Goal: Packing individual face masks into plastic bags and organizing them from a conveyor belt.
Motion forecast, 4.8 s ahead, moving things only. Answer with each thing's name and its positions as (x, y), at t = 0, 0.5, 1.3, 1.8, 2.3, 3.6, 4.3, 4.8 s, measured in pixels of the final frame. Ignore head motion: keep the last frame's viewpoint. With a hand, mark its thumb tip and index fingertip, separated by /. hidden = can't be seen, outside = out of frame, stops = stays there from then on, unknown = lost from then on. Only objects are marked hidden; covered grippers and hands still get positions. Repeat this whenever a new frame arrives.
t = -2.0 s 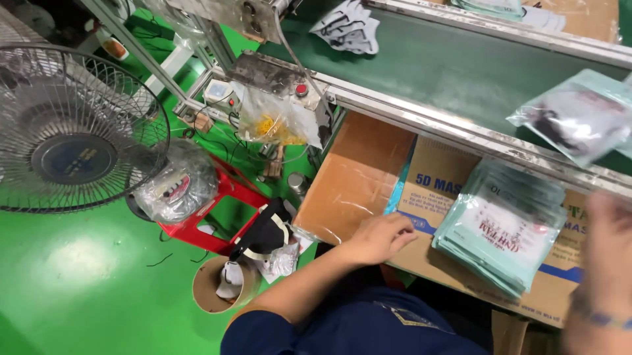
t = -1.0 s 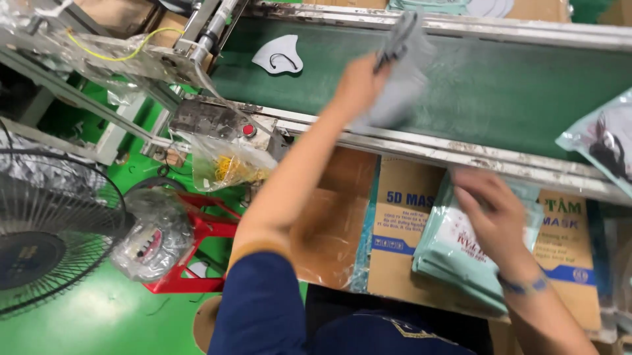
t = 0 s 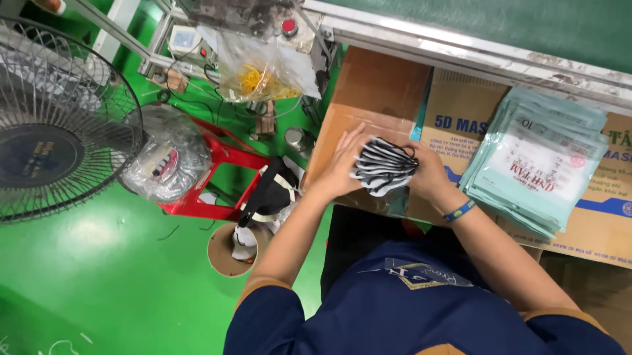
bunch of grey face masks: (385, 166) (399, 156) (474, 236) (479, 231) (503, 137) (461, 231) outside outside
teal and clear plastic mask bag: (538, 170) (538, 170) (519, 153) (539, 159) (563, 148) (470, 223) outside outside
left hand: (377, 182)/(374, 138) (382, 168)/(380, 142) (435, 226)/(456, 220) (448, 220)/(462, 211) (477, 159)/(479, 145) (449, 210)/(453, 199) (413, 151)/(413, 135) (431, 127)/(433, 112)
right hand: (391, 173)/(394, 153) (396, 180)/(401, 151) (496, 194)/(501, 188) (522, 163)/(511, 153) (483, 171)/(499, 132) (514, 225)/(506, 210) (562, 170)/(567, 161) (570, 183)/(550, 194)

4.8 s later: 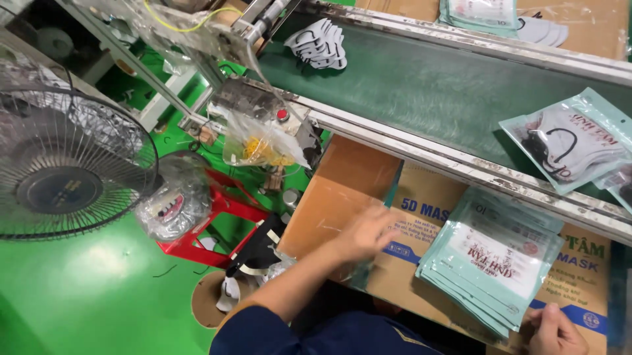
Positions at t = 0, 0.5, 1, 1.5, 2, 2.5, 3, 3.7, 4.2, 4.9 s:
bunch of grey face masks: (318, 44) (318, 44) (318, 44) (388, 59) (409, 222) (366, 244) (356, 259) (394, 226) (353, 259) (447, 342)
teal and clear plastic mask bag: (492, 256) (492, 256) (492, 256) (492, 256) (492, 256) (492, 256) (492, 256) (492, 256) (489, 271) (490, 272)
left hand: (397, 232)/(400, 218) (419, 230)/(422, 220) (390, 143)/(379, 90) (394, 66)/(393, 58) (392, 253)/(385, 197) (348, 268)/(349, 225) (345, 267)/(347, 233) (349, 271)/(349, 217) (350, 264)/(356, 241) (416, 322)/(437, 316)
right hand: (551, 308)/(532, 315) (538, 307)/(524, 314) (542, 309)/(528, 313) (549, 312)/(538, 321) (409, 253)/(416, 225) (356, 266)/(366, 239) (364, 273)/(367, 243) (367, 257)/(369, 244) (480, 312)/(484, 303) (488, 287)/(476, 278)

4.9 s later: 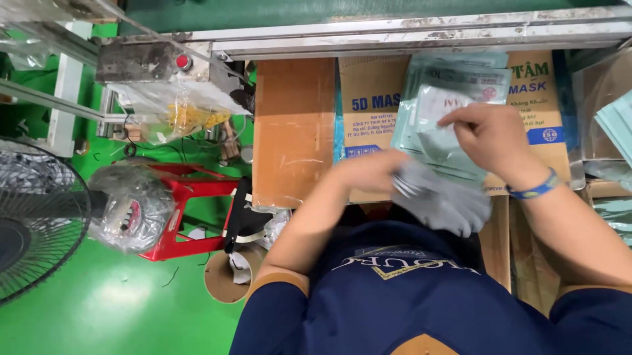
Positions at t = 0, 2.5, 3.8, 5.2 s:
bunch of grey face masks: (439, 197) outside outside outside
bunch of grey face masks: hidden outside outside (328, 175)
teal and clear plastic mask bag: (456, 118) outside outside outside
left hand: (406, 190)/(422, 176) outside outside (330, 166)/(315, 135)

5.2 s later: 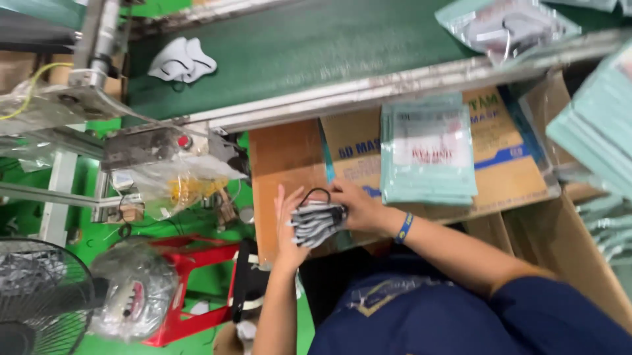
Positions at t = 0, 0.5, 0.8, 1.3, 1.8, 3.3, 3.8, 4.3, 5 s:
bunch of grey face masks: (317, 222) (335, 186) (302, 203) (424, 242) (413, 204) (435, 211) (386, 219) (399, 247) (412, 264)
teal and clear plastic mask bag: (430, 148) (430, 148) (430, 148) (428, 148) (423, 160) (441, 192) (394, 206) (405, 235) (412, 254)
left hand: (318, 212)/(300, 185) (327, 221)/(308, 181) (292, 209)/(291, 192) (413, 238)/(419, 223) (391, 207)/(399, 188) (426, 228)/(425, 209) (377, 223)/(366, 203) (382, 233)/(376, 225) (371, 261)/(361, 254)
right hand: (329, 218)/(314, 193) (340, 215)/(335, 201) (412, 184)/(403, 175) (438, 179)/(441, 174) (432, 162)/(418, 158) (392, 217)/(383, 199) (402, 200)/(393, 189) (424, 214)/(410, 208) (452, 219)/(440, 213)

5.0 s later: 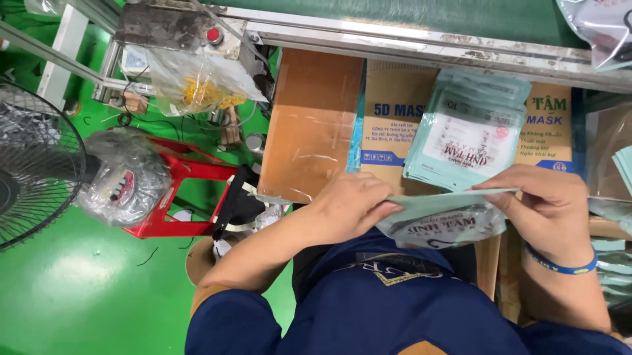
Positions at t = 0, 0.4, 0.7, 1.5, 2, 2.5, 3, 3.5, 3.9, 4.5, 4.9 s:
bunch of grey face masks: (444, 225) (470, 161) outside stops
bunch of grey face masks: hidden hidden hidden outside (348, 101) (318, 156) (343, 164) (338, 139) (444, 206) (440, 202) (428, 135)
teal and clear plastic mask bag: (444, 217) (475, 141) outside stops
teal and clear plastic mask bag: (466, 141) (466, 141) (466, 141) (466, 141) (466, 141) (466, 141) (466, 141) (466, 141) (463, 127) (469, 125) (469, 105)
left hand: (398, 212)/(389, 203) (367, 151)/(354, 155) (369, 134)/(364, 126) outside (344, 141)/(313, 79) (335, 178)/(327, 141) (342, 170)/(336, 143) (322, 152)/(330, 135) (409, 212)/(425, 201) (412, 194)/(418, 187) (390, 149)/(424, 124)
right hand: (493, 196)/(484, 186) (496, 161)/(496, 147) (521, 121)/(532, 101) (466, 125)/(461, 112) (376, 143)/(376, 116) (345, 184)/(345, 142) (362, 177)/(356, 153) (448, 167)/(445, 156) (459, 177)/(464, 174) (463, 144)/(449, 135) (455, 134)/(450, 118)

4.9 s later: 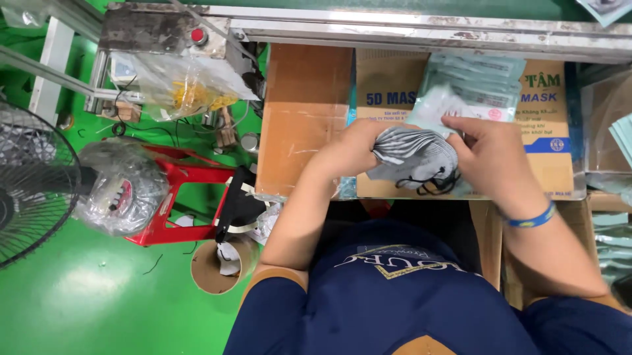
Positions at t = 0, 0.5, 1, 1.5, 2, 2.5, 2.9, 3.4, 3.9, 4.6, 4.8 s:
bunch of grey face masks: (417, 158) (413, 130) (431, 167) (425, 210) (419, 218) (501, 175) outside outside outside outside hidden
bunch of grey face masks: hidden hidden hidden hidden hidden outside outside outside outside outside (318, 98)
teal and clear plastic mask bag: (459, 113) (475, 127) (428, 168) (426, 203) (423, 211) (499, 153) outside stops
left hand: (386, 159)/(418, 133) (399, 142)/(401, 126) (416, 187)/(425, 175) (405, 192)/(404, 175) (403, 204)/(393, 198) (352, 177)/(341, 183) (362, 171)/(357, 169) (335, 152)/(324, 131) outside (366, 49)/(355, 45) (358, 137)/(331, 88)
right hand: (450, 139)/(443, 124) (406, 159)/(418, 117) (398, 209)/(395, 171) (434, 183)/(429, 176) (454, 198)/(450, 184) (530, 117)/(533, 105) (543, 53)/(586, 24) (489, 130)/(503, 111) (491, 140)/(499, 122) (372, 146)/(403, 67) (368, 140)/(373, 111)

